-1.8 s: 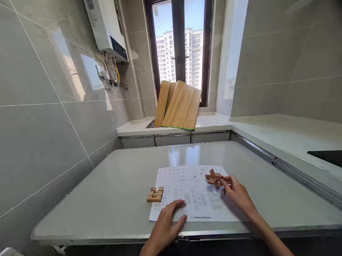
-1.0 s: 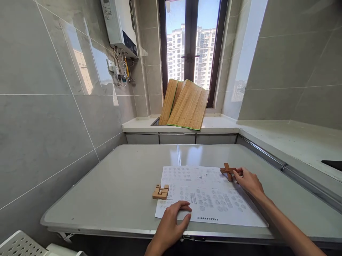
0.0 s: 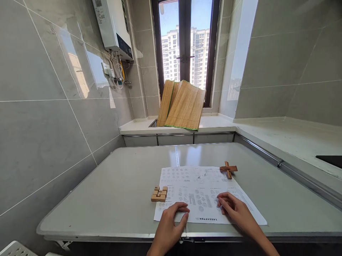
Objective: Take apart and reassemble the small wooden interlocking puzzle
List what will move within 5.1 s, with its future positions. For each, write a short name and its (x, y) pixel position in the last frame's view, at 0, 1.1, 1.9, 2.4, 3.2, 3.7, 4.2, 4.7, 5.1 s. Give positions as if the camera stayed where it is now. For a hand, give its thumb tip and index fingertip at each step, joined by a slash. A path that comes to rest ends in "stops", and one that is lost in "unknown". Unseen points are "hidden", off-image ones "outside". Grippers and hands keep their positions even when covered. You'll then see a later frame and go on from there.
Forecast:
light notched wooden puzzle piece: (161, 189) (163, 189) (194, 198) (197, 202) (189, 198) (188, 202) (192, 196) (199, 200) (201, 200)
light notched wooden puzzle piece: (160, 194) (161, 193) (196, 206) (202, 209) (209, 203) (199, 202) (196, 212) (202, 203) (204, 196)
light notched wooden puzzle piece: (158, 199) (161, 198) (201, 211) (211, 215) stops
left hand: (187, 214)/(188, 206) (163, 200)/(160, 182) (205, 215)/(194, 195) (192, 213)/(194, 190) (192, 210)/(187, 190) (193, 214)/(186, 193) (197, 208)/(194, 189) (195, 202)/(189, 188) (204, 208)/(205, 212)
right hand: (218, 198)/(218, 201) (220, 196)/(219, 200) (221, 196)/(219, 199) (211, 217)/(211, 201) (213, 214)/(208, 196) (200, 213)/(201, 192) (200, 227)/(194, 199) (202, 218)/(200, 196) (200, 213)/(201, 194)

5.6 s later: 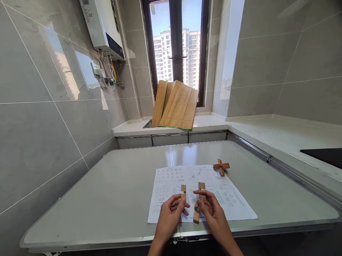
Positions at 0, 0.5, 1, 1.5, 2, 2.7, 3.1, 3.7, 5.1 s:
light notched wooden puzzle piece: (183, 194) (186, 199) (186, 198) (186, 197) (186, 198) (189, 198) (189, 199) (186, 202) hidden
light notched wooden puzzle piece: (202, 193) (191, 198) (187, 200) (186, 202) (186, 204) (186, 204) (185, 203) (181, 204) hidden
left hand: (186, 199)/(186, 196) (189, 205)/(188, 203) (189, 206)/(190, 204) (189, 206)/(189, 206) (190, 207)/(191, 206) (190, 207)/(191, 205) (187, 205)/(188, 205) (183, 201)/(186, 202) (176, 201)/(184, 211)
right hand: (200, 200)/(199, 194) (193, 208)/(190, 197) (195, 207)/(189, 195) (195, 210)/(190, 202) (196, 208)/(191, 201) (196, 210)/(192, 206) (192, 214)/(192, 208) (200, 217)/(198, 199) (188, 214)/(174, 207)

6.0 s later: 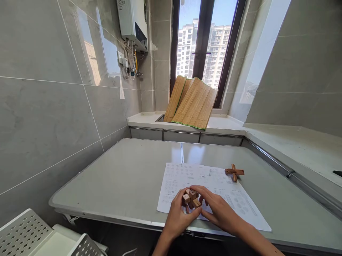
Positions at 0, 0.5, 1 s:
light notched wooden puzzle piece: (191, 198) (193, 203) (205, 188)
light notched wooden puzzle piece: (192, 196) (196, 200) (206, 185)
light notched wooden puzzle piece: (193, 201) (196, 203) (207, 190)
left hand: (200, 208)/(195, 190) (202, 218)/(198, 190) (201, 212)/(194, 189)
right hand: (202, 208)/(191, 189) (200, 195)/(197, 198) (210, 182)/(209, 186)

